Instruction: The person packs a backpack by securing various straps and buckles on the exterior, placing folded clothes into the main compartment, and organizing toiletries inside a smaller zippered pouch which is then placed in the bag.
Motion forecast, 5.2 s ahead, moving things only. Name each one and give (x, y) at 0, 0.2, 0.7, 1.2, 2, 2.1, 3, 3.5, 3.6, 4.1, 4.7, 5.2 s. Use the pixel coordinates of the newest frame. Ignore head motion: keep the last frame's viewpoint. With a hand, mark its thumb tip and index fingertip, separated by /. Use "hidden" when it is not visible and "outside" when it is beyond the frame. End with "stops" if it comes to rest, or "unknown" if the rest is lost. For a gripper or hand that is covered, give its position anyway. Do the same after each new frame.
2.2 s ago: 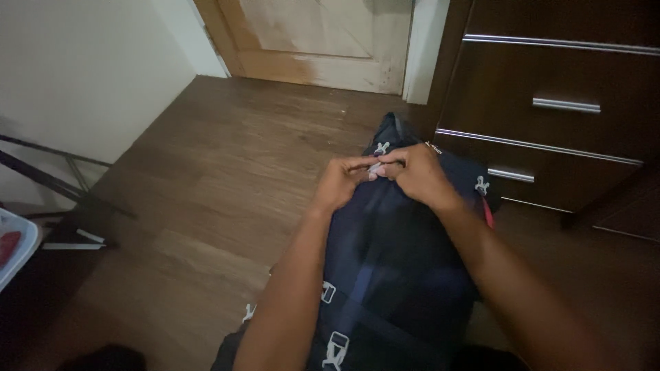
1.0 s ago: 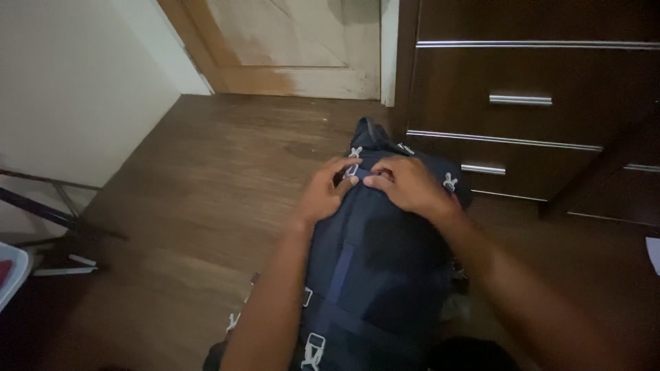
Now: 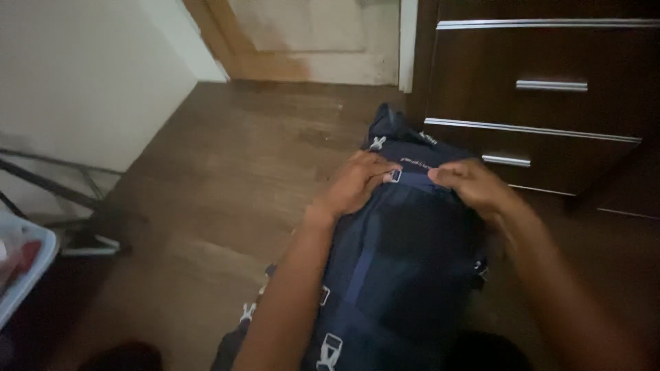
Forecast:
navy blue hiking backpack: (390, 276) (389, 279) (378, 270) (376, 269) (379, 264) (379, 262) (381, 263) (385, 267) (388, 269) (374, 263) (362, 274) (359, 279)
left hand: (389, 178)/(398, 168) (383, 182)/(396, 172) (377, 179)/(386, 164) (319, 149)/(320, 144) (321, 182)/(319, 173) (318, 184)/(312, 181) (268, 172)/(269, 171) (258, 150)/(263, 151) (257, 173)/(261, 171) (293, 231)/(297, 230) (284, 243)/(283, 248) (281, 251)/(274, 252)
right hand: (431, 176)/(429, 185) (436, 175)/(432, 189) (432, 192)/(450, 198) (533, 250)/(533, 263) (472, 252)/(470, 250) (476, 251)/(473, 251) (504, 255)/(503, 261) (503, 259)/(507, 262) (502, 259)/(510, 262) (512, 232)/(522, 219) (305, 233)/(291, 211) (289, 256)/(272, 244)

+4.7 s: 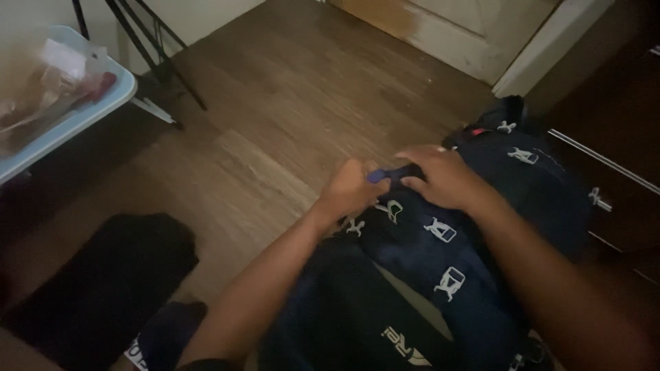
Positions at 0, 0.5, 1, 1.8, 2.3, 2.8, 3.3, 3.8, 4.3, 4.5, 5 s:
navy blue hiking backpack: (464, 242) (467, 246) (464, 248) (461, 246) (461, 243) (454, 240) (453, 242) (453, 244) (454, 245) (450, 238) (455, 245)
left hand: (387, 183)/(379, 188) (387, 189)/(377, 187) (387, 196)/(373, 190) (369, 215)/(355, 209) (356, 225)/(355, 225) (355, 221)/(356, 215) (355, 222)/(356, 216) (355, 215)/(354, 202) (378, 205)/(371, 190) (381, 204)/(372, 200) (391, 209)/(375, 203)
right hand: (405, 182)/(398, 155) (388, 198)/(372, 180) (410, 163)/(412, 162) (359, 207)/(365, 205) (363, 207)/(374, 205) (361, 197)/(365, 204) (357, 210)/(361, 212) (369, 160)/(364, 187) (389, 127)/(387, 148) (402, 127)/(401, 147) (424, 114)/(418, 134)

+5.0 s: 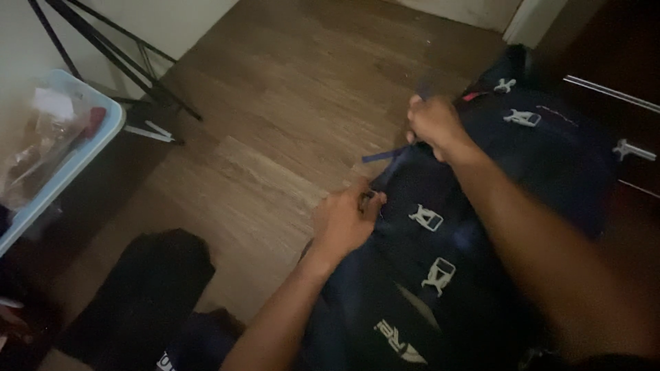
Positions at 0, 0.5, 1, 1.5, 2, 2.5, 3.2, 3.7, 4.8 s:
navy blue hiking backpack: (457, 225) (468, 224) (476, 224) (458, 228) (477, 238) (461, 234) (436, 220) (466, 238) (458, 229)
left hand: (384, 197)/(369, 193) (398, 210)/(379, 187) outside/(506, 337) (503, 342)/(494, 334) (526, 346)/(511, 339) (519, 323)/(520, 313) (555, 327)/(526, 320) (546, 332)/(518, 327) (543, 321)/(516, 318)
right hand: (410, 92)/(407, 115) (466, 79)/(478, 82) (567, 298)/(563, 295) (497, 330)/(513, 320) (539, 316)/(534, 315) (523, 301)/(517, 302) (579, 208)/(548, 215) outside (551, 286)/(542, 260)

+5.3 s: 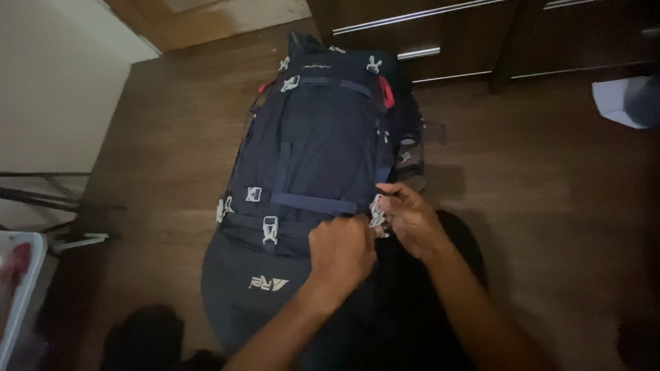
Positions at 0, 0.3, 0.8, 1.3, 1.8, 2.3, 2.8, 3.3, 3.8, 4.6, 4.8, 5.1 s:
left hand: (374, 229)/(361, 237) (374, 229)/(361, 238) (376, 228)/(361, 236) (375, 230)/(363, 239) (370, 240)/(366, 241) (380, 234)/(367, 241) (380, 235)/(367, 242) (377, 233)/(368, 239) (376, 233)/(364, 241) (374, 241)/(361, 235) (365, 240)/(364, 225) (366, 241)/(372, 221)
right hand: (386, 199)/(380, 188) (393, 192)/(388, 189) (401, 196)/(397, 194) (398, 197)/(401, 199) (408, 203)/(408, 206) (394, 198)/(394, 204) (397, 199)/(395, 205) (386, 206)/(383, 208) (392, 176)/(387, 183) (391, 113)/(382, 129) (409, 111)/(399, 129) (410, 115)/(406, 132)

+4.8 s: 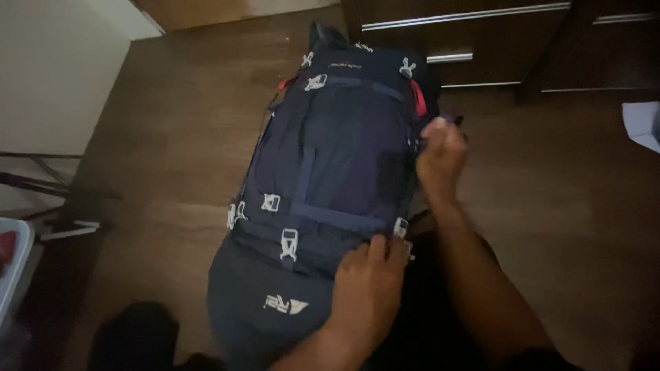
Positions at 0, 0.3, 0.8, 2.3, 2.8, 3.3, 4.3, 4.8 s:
left hand: (394, 256)/(393, 240) (394, 256)/(400, 236) (409, 272)/(402, 242) (240, 177)/(245, 174) (242, 163)/(244, 166) (243, 148)/(247, 150) (260, 131)/(261, 142) (226, 180)/(220, 182)
right hand: (442, 120)/(427, 138) (437, 123)/(430, 140) (452, 90)/(441, 104) (424, 184)/(422, 194) (442, 176)/(438, 175) (471, 142)/(471, 124) (439, 110)/(457, 83) (460, 127)/(471, 117)

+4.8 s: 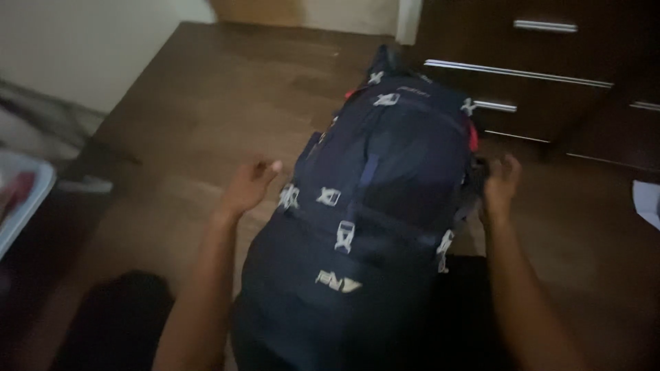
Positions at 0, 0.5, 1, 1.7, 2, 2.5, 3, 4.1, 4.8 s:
navy blue hiking backpack: (366, 206) (354, 208) (345, 206) (291, 191) (280, 210) (277, 207) (293, 203) (288, 200) (287, 202)
left hand: (279, 164)/(269, 165) (227, 272)/(251, 268) (232, 301)/(229, 301) (129, 186)/(142, 186) (136, 222)/(146, 222) (291, 266)/(250, 215) (220, 255)/(211, 224) (390, 250)/(377, 259) (343, 132)/(350, 137)
right hand: (496, 162)/(507, 155) (409, 244)/(409, 233) (419, 242)/(402, 230) (330, 246)/(308, 248) (307, 264)/(293, 265) (404, 160)/(423, 136) (447, 195)/(446, 201) (435, 226)/(440, 245) (445, 223)/(447, 237)

